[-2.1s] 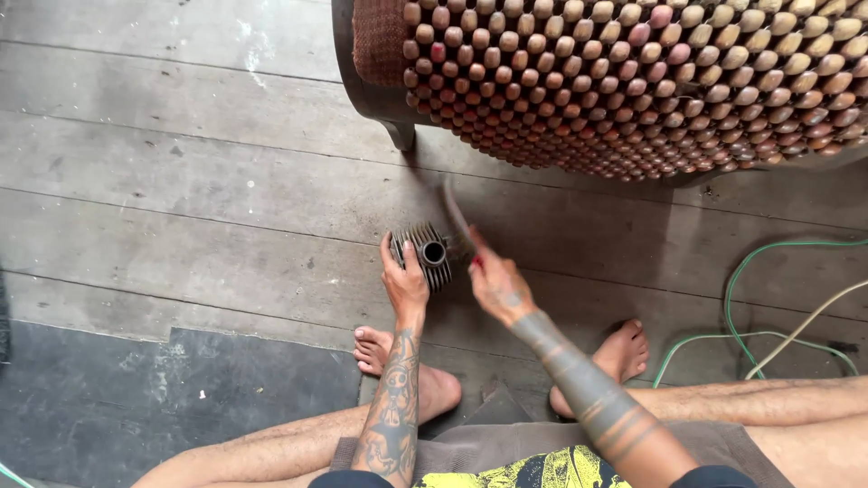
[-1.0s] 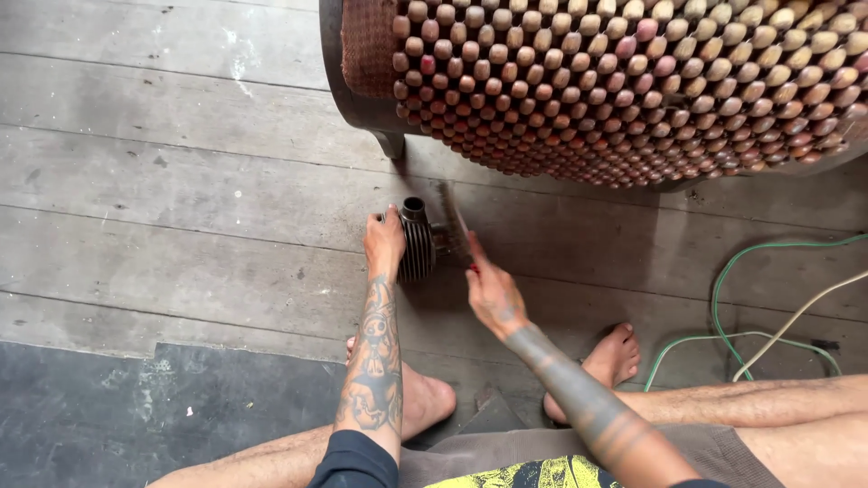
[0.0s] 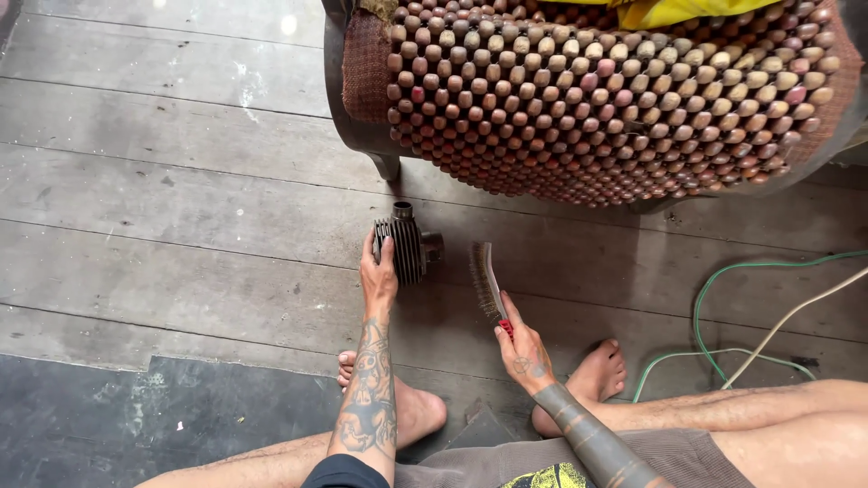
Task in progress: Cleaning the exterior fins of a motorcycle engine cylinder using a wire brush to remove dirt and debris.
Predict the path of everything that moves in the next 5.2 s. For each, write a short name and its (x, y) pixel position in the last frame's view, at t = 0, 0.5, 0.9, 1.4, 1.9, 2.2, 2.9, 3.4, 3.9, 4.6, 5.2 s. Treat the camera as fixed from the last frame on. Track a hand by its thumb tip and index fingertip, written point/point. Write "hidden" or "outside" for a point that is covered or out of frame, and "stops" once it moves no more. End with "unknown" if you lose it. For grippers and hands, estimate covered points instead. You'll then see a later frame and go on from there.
finned metal engine cylinder: (403, 248) (426, 286) (425, 278) (424, 278) (426, 280) (425, 279) (428, 280) (428, 280) (427, 281) (426, 276) (432, 276)
wire brush with red handle: (490, 287) (469, 268) (465, 310) (461, 300) (460, 296) (445, 254) (457, 284) (459, 276) (457, 275) (456, 288) (459, 264)
left hand: (388, 239)/(372, 229) (403, 270)/(397, 272) (401, 261)/(394, 267) (399, 260)/(395, 265) (400, 260)/(397, 266) (401, 261)/(398, 266) (401, 262)/(399, 268) (402, 263)/(398, 267) (401, 262)/(397, 268) (404, 253)/(400, 259) (406, 256)/(403, 260)
right hand: (501, 333)/(503, 293) (481, 313)/(481, 275) (494, 363)/(486, 322) (487, 354)/(476, 313) (478, 345)/(471, 304) (461, 298)/(454, 260) (474, 333)/(467, 293) (476, 326)/(472, 285) (475, 321)/(471, 285) (473, 332)/(472, 295) (473, 305)/(471, 271)

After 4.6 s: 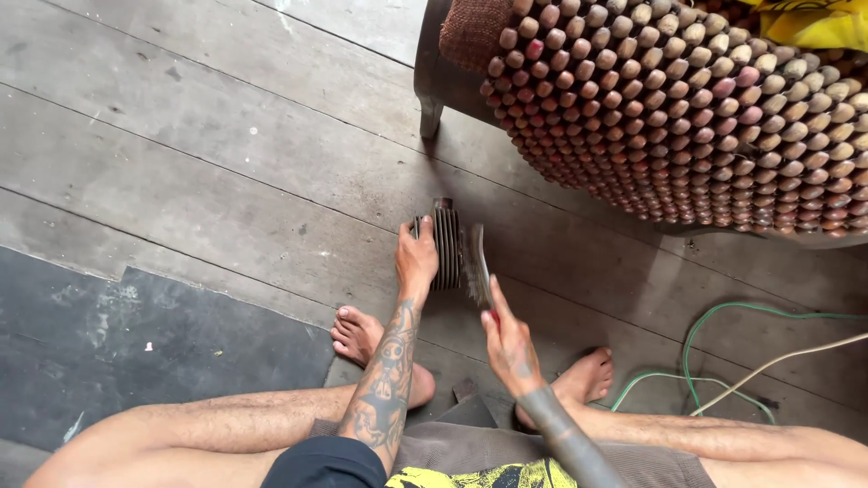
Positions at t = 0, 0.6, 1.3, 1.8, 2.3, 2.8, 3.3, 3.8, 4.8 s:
wire brush with red handle: (479, 268) (486, 244) (477, 237) (485, 240) (483, 236) (483, 242) (485, 245) (481, 259) (481, 259)
right hand: (489, 318)/(493, 279) (493, 290)/(496, 254) (485, 286)/(487, 248) (491, 286)/(495, 253) (489, 282)/(493, 251) (490, 289)/(494, 254) (492, 296)/(496, 258) (489, 310)/(492, 268) (489, 309)/(492, 269)

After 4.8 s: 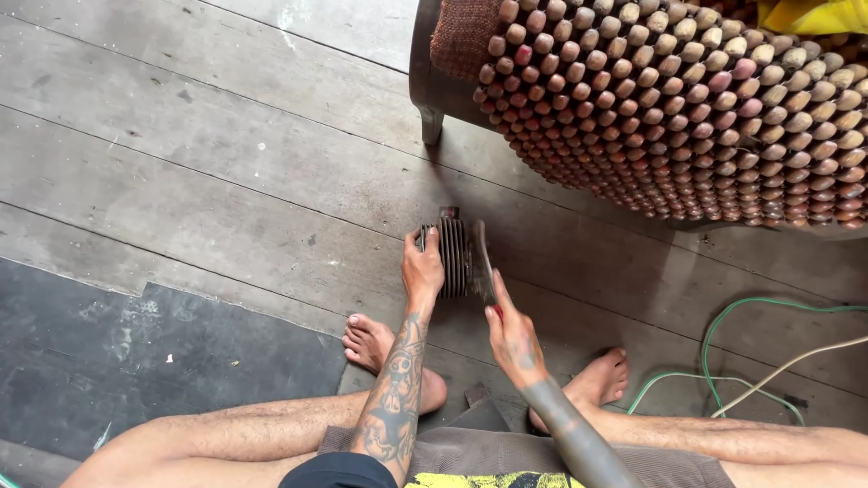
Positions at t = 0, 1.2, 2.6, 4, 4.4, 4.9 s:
finned metal engine cylinder: (452, 255) (440, 249) stops
wire brush with red handle: (483, 264) (485, 288) (489, 290) (472, 259) (479, 257) (473, 263)
left hand: (431, 230)/(422, 231) (422, 217)/(411, 226) (420, 211)/(412, 226) (420, 218)/(411, 226) stops
right hand: (492, 314)/(494, 274) (506, 346)/(504, 301) (493, 342)/(504, 301) (480, 313)/(485, 268) (486, 308)/(491, 271) (482, 314)/(487, 273)

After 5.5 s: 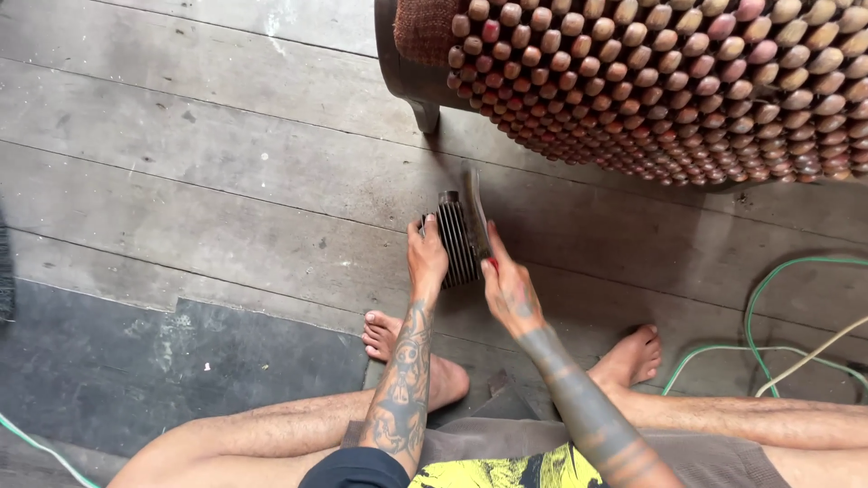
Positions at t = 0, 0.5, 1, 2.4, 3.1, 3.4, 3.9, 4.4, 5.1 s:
wire brush with red handle: (477, 217) (478, 216) (480, 209) (491, 244) (479, 208) (492, 245) (493, 241) (488, 234) (479, 211)
right hand: (489, 268)/(492, 224) (489, 266)/(492, 223) (489, 261)/(493, 217) (507, 297)/(506, 252) (496, 264)/(495, 221) (509, 297)/(506, 256) (507, 295)/(507, 253) (503, 287)/(503, 243) (493, 265)/(495, 222)

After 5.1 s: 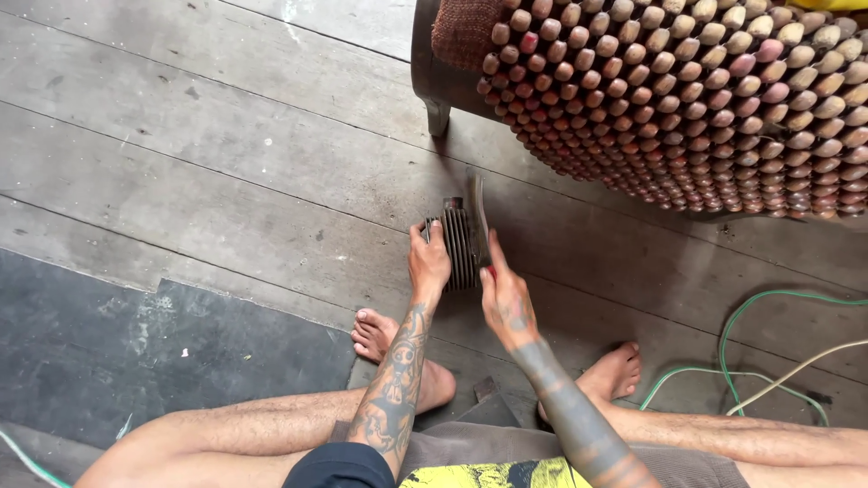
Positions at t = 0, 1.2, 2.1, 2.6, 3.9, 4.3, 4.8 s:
finned metal engine cylinder: (456, 247) (451, 250) (457, 290) (453, 293) (458, 259) stops
wire brush with red handle: (479, 221) (481, 277) (513, 285) (508, 289) (505, 274) (502, 260) (504, 272)
left hand: (435, 224)/(428, 224) (432, 226)/(423, 223) (443, 288)/(426, 254) (440, 269)/(420, 256) (445, 256)/(427, 232) stops
right hand: (487, 275)/(493, 234) (492, 329)/(494, 286) (520, 330)/(526, 295) (518, 334)/(516, 298) (518, 327)/(518, 281) (516, 313)/(515, 269) (515, 324)/(518, 279)

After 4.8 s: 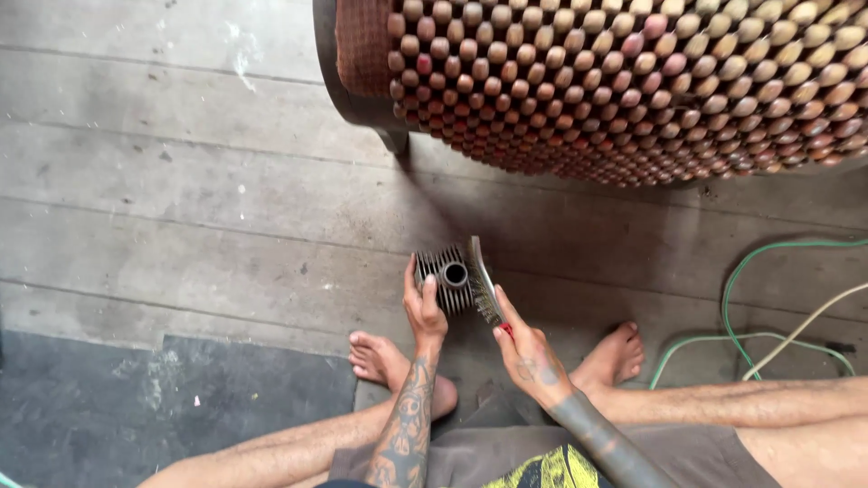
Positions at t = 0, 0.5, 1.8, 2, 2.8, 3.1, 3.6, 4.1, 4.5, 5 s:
finned metal engine cylinder: (445, 279) (449, 286) (442, 277) (448, 273) (439, 261) (438, 266) (441, 266) (442, 274) (448, 283) (452, 290)
wire brush with red handle: (484, 283) (485, 278) (481, 281) (472, 235) (476, 259) (472, 256) (478, 272) (482, 282) (484, 273) (488, 273)
left hand: (431, 278)/(415, 253) (433, 287)/(418, 255) (424, 269)/(410, 251) (427, 257)/(413, 243) (416, 236)/(409, 236) (415, 240)/(410, 239) (419, 244)/(411, 240) (422, 258)/(412, 246) (431, 276)/(417, 249) (440, 295)/(418, 258)
right hand: (503, 335)/(500, 288) (500, 331)/(498, 282) (497, 335)/(495, 287) (485, 286)/(486, 243) (494, 308)/(490, 268) (489, 308)/(486, 266) (500, 323)/(494, 278) (499, 335)/(496, 287) (503, 320)/(497, 280) (505, 323)/(501, 282)

